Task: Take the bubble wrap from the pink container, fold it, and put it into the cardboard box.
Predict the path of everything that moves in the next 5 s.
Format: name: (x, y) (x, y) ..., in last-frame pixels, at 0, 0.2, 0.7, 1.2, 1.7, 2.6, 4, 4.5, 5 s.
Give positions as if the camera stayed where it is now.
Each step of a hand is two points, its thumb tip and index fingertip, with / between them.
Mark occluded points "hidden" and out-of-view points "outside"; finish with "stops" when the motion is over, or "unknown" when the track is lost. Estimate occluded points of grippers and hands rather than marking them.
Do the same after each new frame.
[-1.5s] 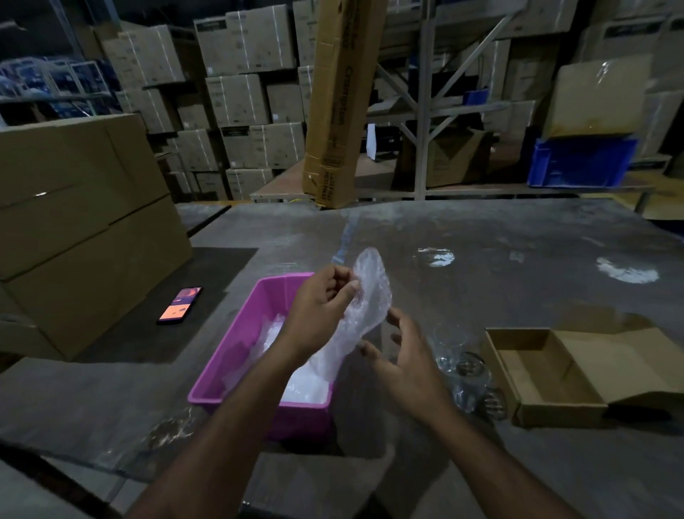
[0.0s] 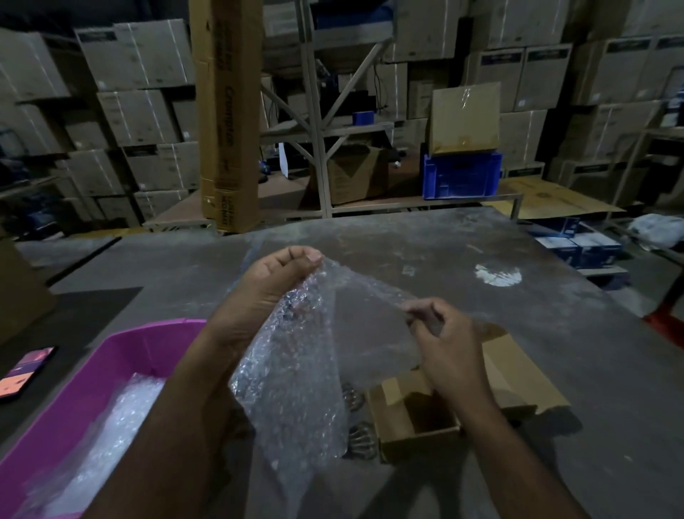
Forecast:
clear bubble wrap sheet: (305, 358) (348, 338) (404, 343) (377, 282) (362, 286) (364, 306) (385, 298) (366, 329) (363, 322)
left hand: (321, 258)/(329, 261) (328, 260)/(331, 261) (418, 326)/(386, 282) (346, 254)/(361, 276) (351, 250)/(368, 250) (325, 263)/(345, 263) (361, 308)/(363, 302) (329, 291)/(338, 289) (325, 290)/(339, 289)
right hand: (408, 315)/(402, 311) (459, 295)/(451, 291) (438, 256)/(433, 235) (414, 309)/(409, 291) (409, 307)/(417, 287) (421, 275)/(434, 259) (427, 254)/(433, 252) (406, 293)/(411, 279) (418, 284)/(409, 290)

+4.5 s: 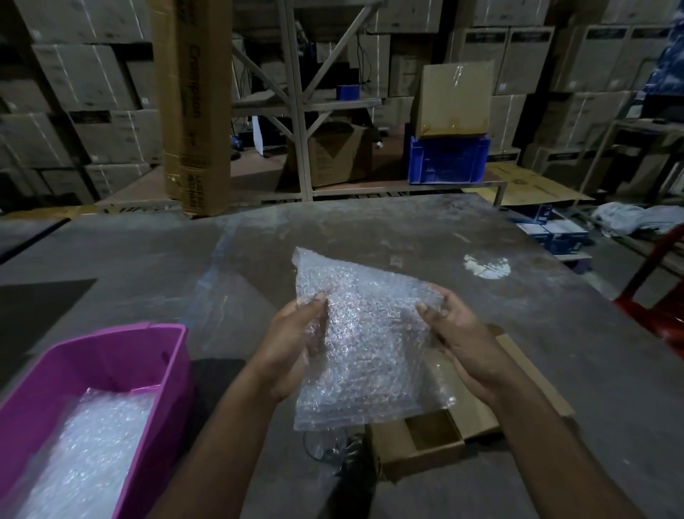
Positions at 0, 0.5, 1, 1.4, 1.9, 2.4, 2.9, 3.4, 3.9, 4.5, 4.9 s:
clear bubble wrap sheet: (369, 342) (365, 335) (369, 329) (375, 324) (376, 321) (395, 326) (388, 334) (423, 316) (391, 373) (407, 401) (406, 407)
left hand: (325, 299)/(335, 295) (321, 299)/(336, 296) (319, 303)/(317, 290) (339, 327)/(329, 289) (335, 309)/(322, 310) (362, 326)/(349, 300) (338, 312)/(343, 310) (363, 313)/(372, 328) (387, 367)/(391, 360) (391, 381)/(371, 354) (390, 402)/(390, 380)
right hand: (417, 304)/(417, 283) (433, 295)/(413, 294) (427, 306)/(444, 267) (420, 317)/(428, 279) (422, 319)/(426, 316) (445, 291)/(440, 296) (420, 325)/(431, 304) (446, 339)/(446, 328) (424, 409)/(423, 379) (427, 386)/(438, 355) (426, 391)/(416, 382)

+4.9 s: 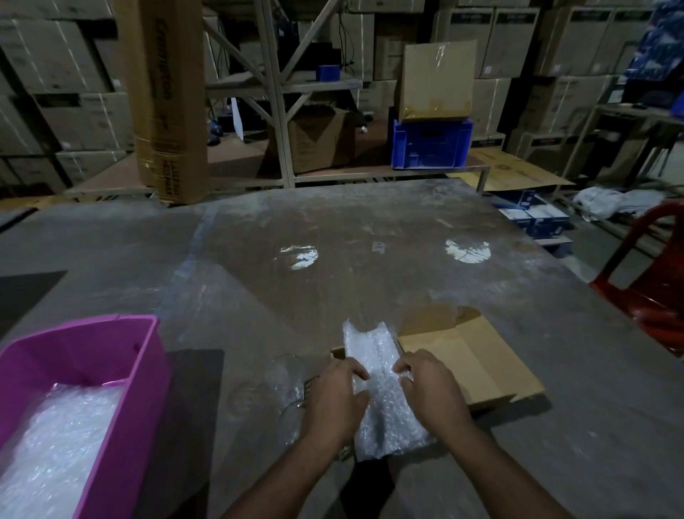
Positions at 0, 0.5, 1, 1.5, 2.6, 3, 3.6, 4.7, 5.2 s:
clear bubble wrap sheet: (383, 391) (383, 374) (378, 360) (383, 352) (383, 381) (382, 389) (384, 388) (369, 376) (372, 382)
left hand: (366, 386)/(366, 365) (364, 366)/(362, 351) (379, 382)/(355, 328) (385, 405)/(376, 329) (367, 412)/(371, 385) (383, 414)/(369, 368) (386, 408)/(374, 374) (368, 422)/(357, 372) (369, 417)/(356, 375)
right hand: (403, 375)/(393, 366) (411, 364)/(395, 349) (398, 378)/(390, 334) (410, 388)/(398, 360) (409, 408)/(397, 372) (412, 404)/(396, 379) (417, 402)/(401, 384) (383, 404)/(374, 369) (390, 397)/(383, 369)

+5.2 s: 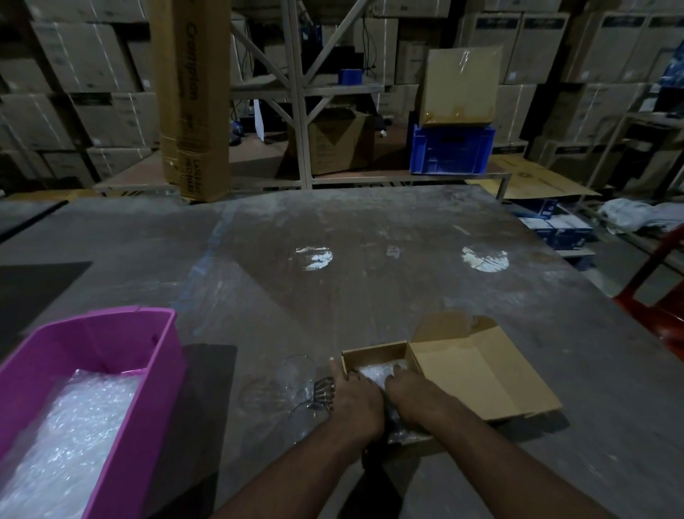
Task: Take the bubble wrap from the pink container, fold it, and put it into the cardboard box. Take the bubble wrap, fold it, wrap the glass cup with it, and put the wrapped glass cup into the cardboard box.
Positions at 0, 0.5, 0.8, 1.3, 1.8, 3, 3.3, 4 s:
clear bubble wrap sheet: (383, 387) (389, 390) (393, 391) (393, 405) stops
clear bubble wrap sheet: (69, 442) (69, 442) (69, 442) (69, 442) (69, 442) (112, 427) (69, 447) (267, 407)
left hand: (378, 422)/(367, 379) (366, 426)/(360, 406) (375, 425)/(368, 397) (326, 378)/(319, 375) (175, 408)/(160, 425) (27, 487)/(38, 429) outside (178, 406)/(177, 304)
right hand: (400, 404)/(393, 376) (417, 422)/(418, 415) (413, 422)/(414, 404) (403, 381)/(378, 382) (229, 421)/(205, 435) (73, 481)/(67, 486) outside/(44, 393) (274, 355)/(265, 341)

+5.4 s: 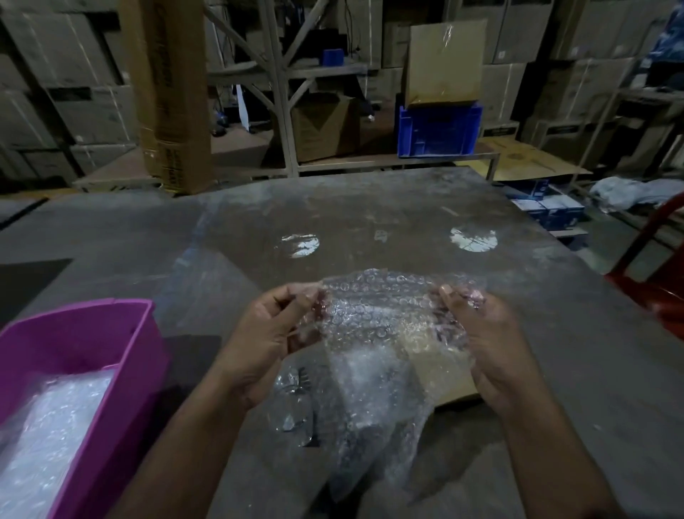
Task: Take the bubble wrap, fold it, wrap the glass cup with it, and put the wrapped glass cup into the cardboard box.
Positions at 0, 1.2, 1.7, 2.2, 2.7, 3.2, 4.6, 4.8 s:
clear bubble wrap sheet: (379, 358) (404, 367) (407, 376) (406, 367) (405, 365) (398, 367) (399, 359) (395, 356)
left hand: (315, 296)/(325, 293) (354, 342)/(332, 292) (333, 322)/(324, 326) (311, 308)/(304, 304) (355, 347)/(342, 310) (331, 322)/(334, 326) (350, 350)/(341, 319) (337, 331)/(330, 339)
right hand: (443, 287)/(433, 288) (449, 300)/(446, 281) (448, 306)/(446, 304) (455, 301)/(451, 278) (438, 334)/(438, 298) (448, 311)/(444, 326) (435, 323)/(432, 322) (442, 311)/(428, 314)

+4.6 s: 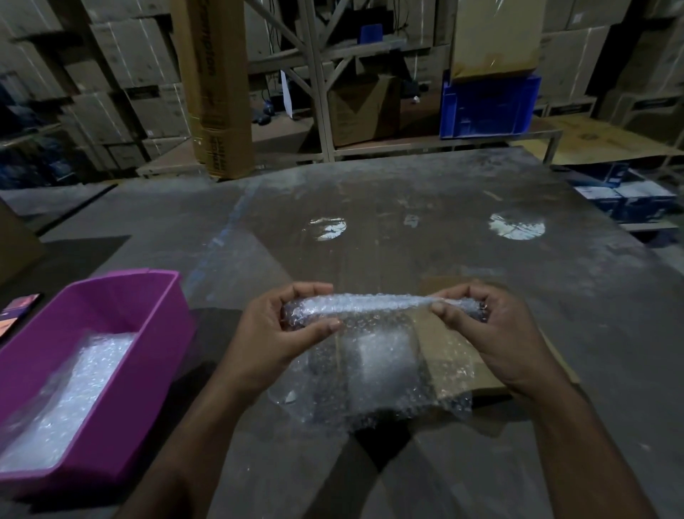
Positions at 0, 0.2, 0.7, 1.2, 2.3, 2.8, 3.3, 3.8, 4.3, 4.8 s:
clear bubble wrap sheet: (383, 337) (378, 334) (381, 331) (376, 318) (376, 315) (372, 309) (370, 314) (360, 316) (348, 312) (312, 332)
left hand: (337, 326)/(333, 295) (325, 305)/(319, 313) (310, 302)/(334, 296) (317, 299)/(320, 299) (305, 294)/(325, 287) (320, 305)/(319, 307) (329, 334)/(331, 298) (300, 295)/(316, 277) (305, 312)/(294, 305) (268, 313)/(256, 303)
right hand: (434, 305)/(433, 304) (444, 292)/(429, 296) (425, 310)/(418, 295) (443, 290)/(427, 273) (440, 291)/(424, 281) (435, 291)/(421, 289) (419, 313)/(416, 305) (421, 297)/(399, 293) (395, 309)/(390, 315) (331, 361)/(318, 342)

